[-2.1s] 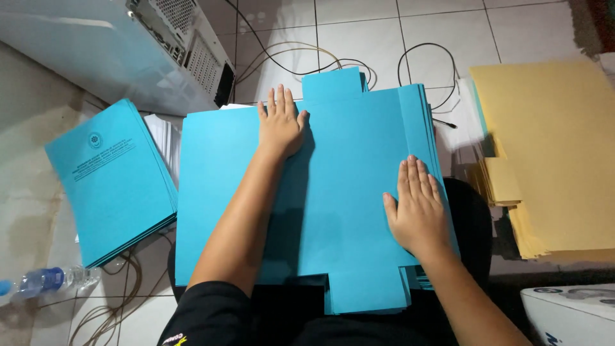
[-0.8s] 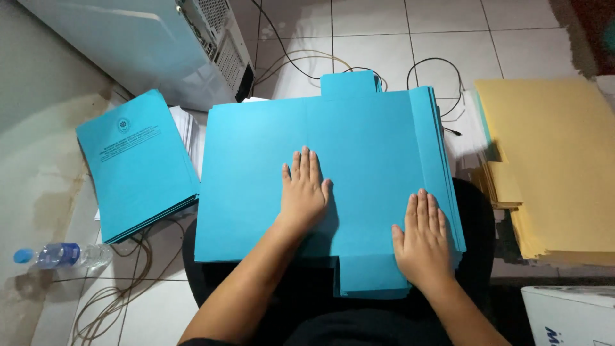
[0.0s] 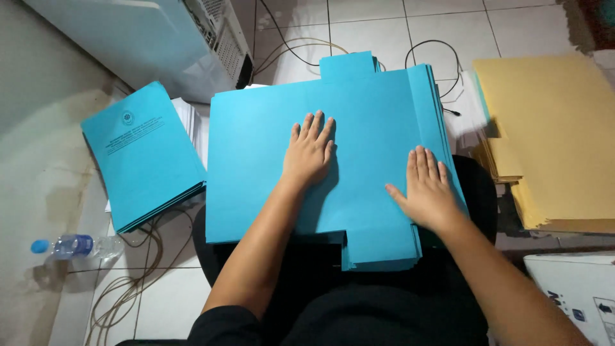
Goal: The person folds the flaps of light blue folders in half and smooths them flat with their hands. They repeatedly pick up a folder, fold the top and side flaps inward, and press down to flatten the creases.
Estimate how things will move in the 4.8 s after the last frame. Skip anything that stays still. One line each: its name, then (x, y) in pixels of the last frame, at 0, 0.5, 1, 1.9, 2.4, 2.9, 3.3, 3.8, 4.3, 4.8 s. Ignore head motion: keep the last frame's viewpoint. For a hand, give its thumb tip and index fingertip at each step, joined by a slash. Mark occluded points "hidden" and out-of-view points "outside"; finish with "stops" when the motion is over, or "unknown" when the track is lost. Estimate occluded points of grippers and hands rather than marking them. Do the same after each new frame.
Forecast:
light blue printed folder: (143, 155) (143, 155) (143, 155) (143, 155) (143, 155) (143, 155) (143, 155) (143, 155) (136, 155) (140, 173)
left hand: (333, 142)/(331, 118) (334, 143)/(331, 118) (323, 136)/(315, 113) (379, 91)/(368, 69) (358, 125)/(347, 98) (262, 187)/(271, 180) (196, 177)/(181, 171) (200, 183)/(181, 184) (173, 182)/(175, 190) (174, 222)/(169, 201)
right hand: (386, 186)/(412, 154) (375, 84)/(400, 65) (378, 96)/(404, 76) (385, 120)/(412, 100) (383, 121)/(412, 102) (313, 145)/(330, 119) (248, 183)/(247, 153) stops

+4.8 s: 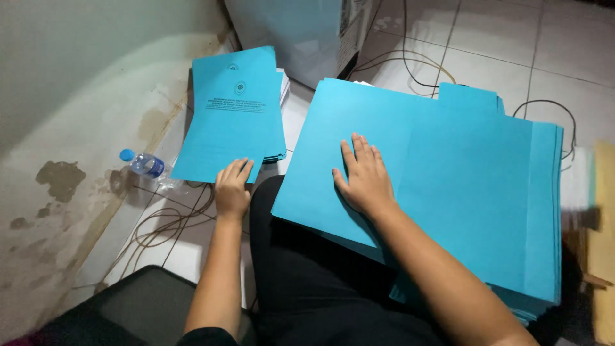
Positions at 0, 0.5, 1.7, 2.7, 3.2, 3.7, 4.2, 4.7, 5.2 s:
light blue printed folder: (228, 123) (446, 133) (400, 179) (402, 171) (401, 175) (398, 176) (394, 182) (397, 174) (397, 176)
left hand: (243, 180)/(249, 160) (439, 271)/(459, 252) (406, 186)/(413, 152) (397, 170)/(409, 149) (282, 117)/(299, 91) (388, 141)/(396, 119) (380, 139)/(385, 120) (408, 146)/(396, 127) (422, 153)/(401, 126)
right hand: (333, 172)/(343, 144) (453, 212)/(444, 194) (514, 235)/(537, 212) (429, 211)/(444, 186) (383, 209)/(399, 177) (386, 207)/(400, 178) (386, 130)/(405, 107) (447, 214)/(468, 192) (548, 277)/(539, 228)

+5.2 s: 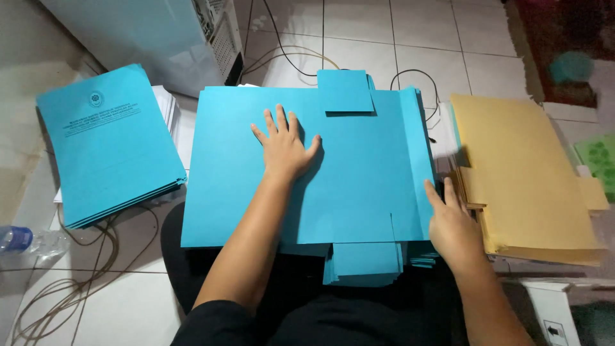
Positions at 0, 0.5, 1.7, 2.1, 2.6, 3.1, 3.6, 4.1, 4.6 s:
left hand: (318, 138)/(294, 117) (325, 140)/(316, 112) (323, 140)/(314, 114) (321, 138)/(313, 113) (316, 134)/(308, 110) (317, 134)/(306, 110) (327, 171)/(316, 145) (321, 115)/(306, 94) (334, 150)/(318, 125)
right hand: (440, 216)/(425, 177) (381, 112)/(393, 91) (352, 262)/(357, 198) (331, 160)/(344, 128) (325, 99)/(339, 83) (357, 103)/(376, 87) (379, 153)/(398, 132) stops

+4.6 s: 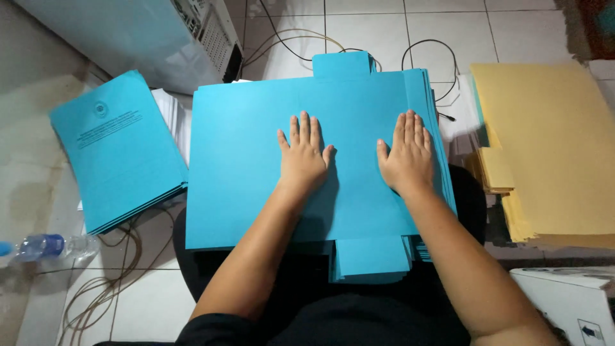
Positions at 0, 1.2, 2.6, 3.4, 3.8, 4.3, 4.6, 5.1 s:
left hand: (330, 145)/(313, 119) (314, 143)/(302, 118) (315, 89)/(300, 69) (179, 180)/(177, 172) (184, 188)/(166, 170) (173, 192)/(167, 174) (174, 193)/(166, 173) (168, 191)/(163, 171)
right hand: (379, 144)/(402, 118) (312, 104)/(327, 74) (376, 139)/(404, 115) (278, 171)/(303, 137) (206, 218)/(215, 176) stops

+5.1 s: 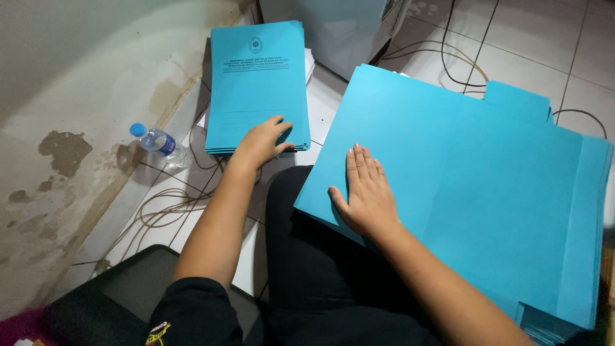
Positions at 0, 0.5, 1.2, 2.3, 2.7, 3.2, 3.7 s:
light blue printed folder: (258, 86) (255, 85) (252, 82) (256, 87) (251, 87) (284, 85) (449, 182)
left hand: (288, 146)/(290, 126) (293, 142)/(296, 130) (286, 132)/(286, 136) (298, 155)/(302, 144) (290, 151)/(289, 147) (314, 129)/(317, 129) (496, 251)/(510, 230)
right hand: (329, 189)/(349, 153) (329, 189)/(349, 153) (330, 189)/(350, 153) (329, 188)/(348, 152) (329, 188)/(348, 151) (372, 167)/(357, 152) (566, 253)/(584, 231)

